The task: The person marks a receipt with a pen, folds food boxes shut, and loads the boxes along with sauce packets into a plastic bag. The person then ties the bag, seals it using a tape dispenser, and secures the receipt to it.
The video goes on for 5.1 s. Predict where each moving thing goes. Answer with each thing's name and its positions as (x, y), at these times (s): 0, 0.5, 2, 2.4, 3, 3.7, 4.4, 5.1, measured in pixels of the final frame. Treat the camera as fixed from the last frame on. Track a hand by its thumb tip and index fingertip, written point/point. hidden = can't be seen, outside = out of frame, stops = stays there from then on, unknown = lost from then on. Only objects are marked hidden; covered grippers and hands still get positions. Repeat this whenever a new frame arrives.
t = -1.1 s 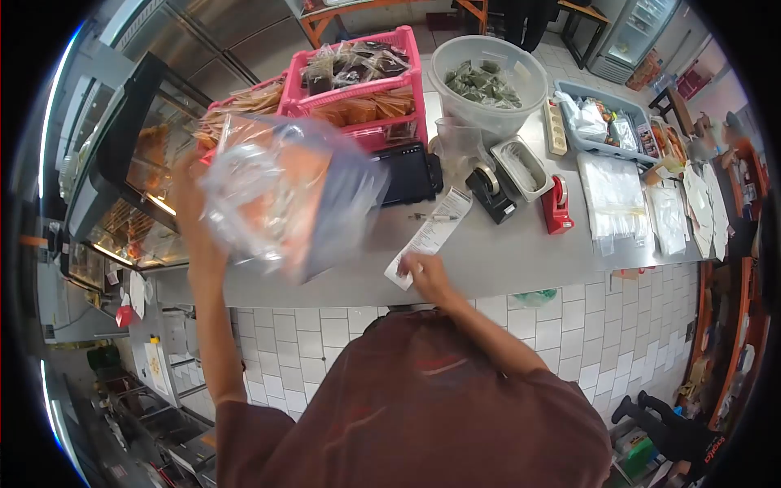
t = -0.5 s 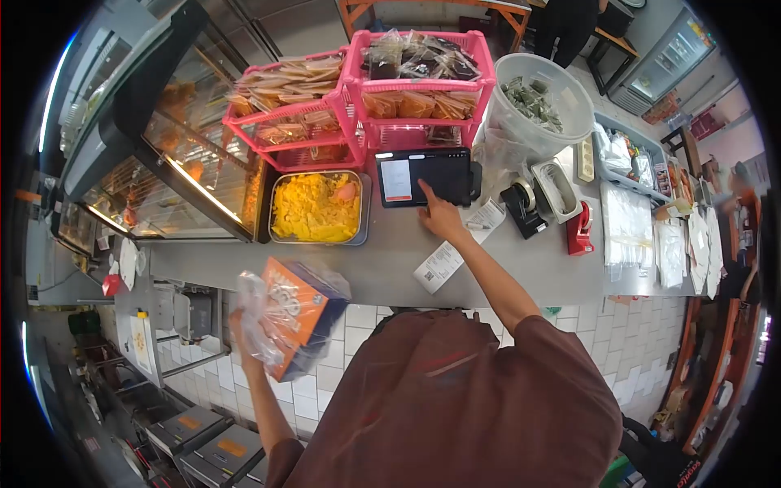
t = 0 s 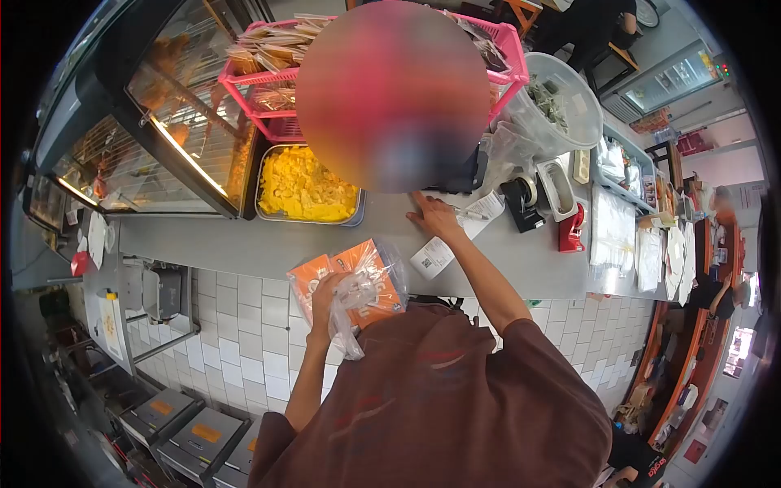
clear plastic bag with orange food boxes: (349, 288) (395, 276) (412, 265) (407, 265) (405, 264) (406, 261) (412, 261) (415, 263)
white paper receipt: (459, 234) (459, 234) (459, 234) (459, 234) (459, 234) (459, 234) (459, 234) (477, 223)
left hand: (343, 291)/(345, 276) (387, 275)/(390, 264) (400, 279)/(407, 269) (406, 280)/(410, 270) (407, 273)/(411, 272) (404, 269)/(408, 267) (409, 271)/(411, 263) (496, 199)/(482, 187)
right hand: (411, 217)/(413, 181) (520, 217)/(527, 209) (480, 231)/(479, 226) (431, 279)/(427, 271) (422, 265)/(419, 268) (415, 273)/(416, 274) (429, 254)/(429, 247) (582, 237)/(587, 242)

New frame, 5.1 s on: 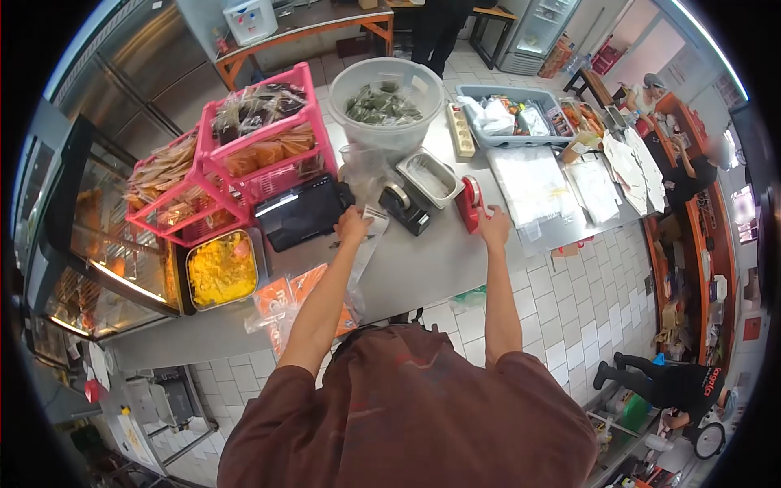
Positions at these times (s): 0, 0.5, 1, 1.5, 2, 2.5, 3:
clear plastic bag with orange food boxes: (297, 305) (297, 305) (297, 305) (297, 305) (297, 305) (318, 314) (351, 296)
white paper receipt: (365, 248) (349, 227) (372, 262) (367, 359) (313, 325) (353, 322) (381, 296)
left hand: (373, 217)/(358, 212) (332, 176)/(334, 178) (393, 222)/(395, 221) (365, 358)/(357, 344) (263, 333)/(263, 335) (309, 351)/(313, 351) (361, 349)/(362, 345)
right hand: (479, 208)/(491, 210) (490, 224)/(487, 228) (461, 231)/(465, 234) (395, 322)/(401, 316) (363, 298)/(367, 296) (402, 280)/(406, 276) (478, 208)/(480, 212)

